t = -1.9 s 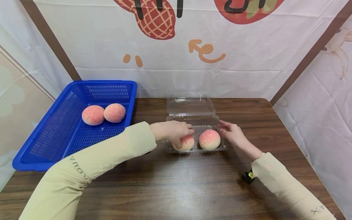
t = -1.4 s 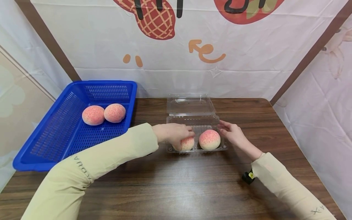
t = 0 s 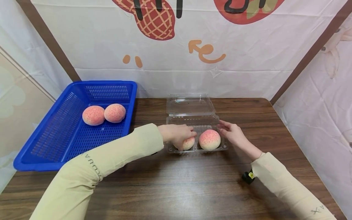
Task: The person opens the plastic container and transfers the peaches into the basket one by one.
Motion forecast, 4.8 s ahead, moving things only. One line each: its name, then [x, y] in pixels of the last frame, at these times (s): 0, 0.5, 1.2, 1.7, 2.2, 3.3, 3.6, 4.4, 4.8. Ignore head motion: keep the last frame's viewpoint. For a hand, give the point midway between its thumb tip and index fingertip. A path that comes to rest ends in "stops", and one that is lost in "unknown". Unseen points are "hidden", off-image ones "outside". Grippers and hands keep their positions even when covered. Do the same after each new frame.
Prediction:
pink and cream peach: [184, 141] [184, 138] [184, 134] [184, 132] [184, 129] [182, 124] [180, 123] [175, 119] [171, 117]
left hand: [181, 143] [180, 142] [180, 137] [179, 135] [179, 133] [177, 126] [176, 125] [171, 121] [166, 120]

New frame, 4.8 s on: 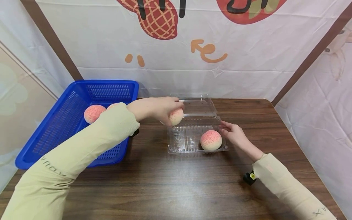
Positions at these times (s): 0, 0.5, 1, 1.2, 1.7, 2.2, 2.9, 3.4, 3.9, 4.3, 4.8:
pink and cream peach: [173, 116] [167, 114] [161, 111] [158, 110] [149, 108] [141, 107] [128, 108] [120, 110] [115, 114] [110, 118] [105, 123]
left hand: [169, 119] [164, 116] [158, 113] [155, 112] [147, 109] [139, 108] [127, 109] [119, 110] [113, 115] [110, 119] [106, 124]

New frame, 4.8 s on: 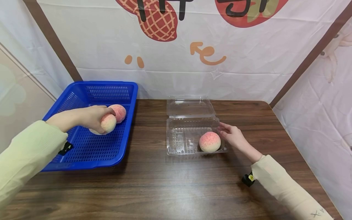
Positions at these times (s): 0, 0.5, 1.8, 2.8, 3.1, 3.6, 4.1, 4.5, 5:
pink and cream peach: [105, 124] [100, 129] [87, 136] stops
left hand: [105, 125] [101, 129] [87, 134] [88, 124] [91, 119] [94, 114] [101, 109] [110, 106] [118, 105]

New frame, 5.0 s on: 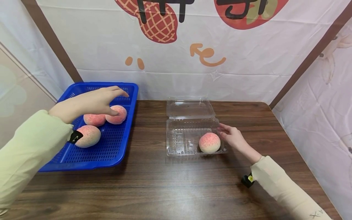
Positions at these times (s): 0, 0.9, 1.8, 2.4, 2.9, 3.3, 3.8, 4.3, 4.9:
left hand: [118, 106] [134, 104] [153, 100] [162, 102] [167, 106] [173, 109] [182, 112] [190, 116] [197, 122]

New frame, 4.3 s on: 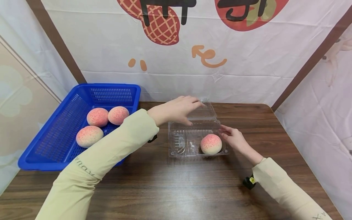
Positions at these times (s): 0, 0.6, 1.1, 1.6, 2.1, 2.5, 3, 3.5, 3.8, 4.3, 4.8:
pink and cream peach: [211, 144] [211, 144] [211, 144] [211, 144] [211, 144] [211, 144] [211, 144] [212, 144] [209, 144] [200, 144] [200, 142]
left hand: [191, 116] [198, 122] [202, 128] [206, 132] [208, 136] [208, 139] [210, 143] [209, 146] [205, 146] [196, 147] [196, 146]

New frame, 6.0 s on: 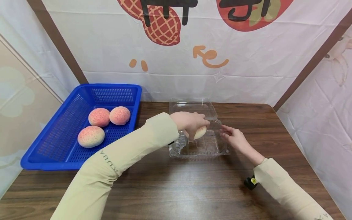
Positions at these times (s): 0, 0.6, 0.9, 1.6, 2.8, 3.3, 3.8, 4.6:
pink and cream peach: [197, 130] [191, 126] [187, 125] [177, 122] [158, 117] [148, 115] [137, 114] [119, 114]
left hand: [192, 134] [185, 130] [182, 129] [172, 125] [154, 122] [144, 117] [133, 116] [117, 116]

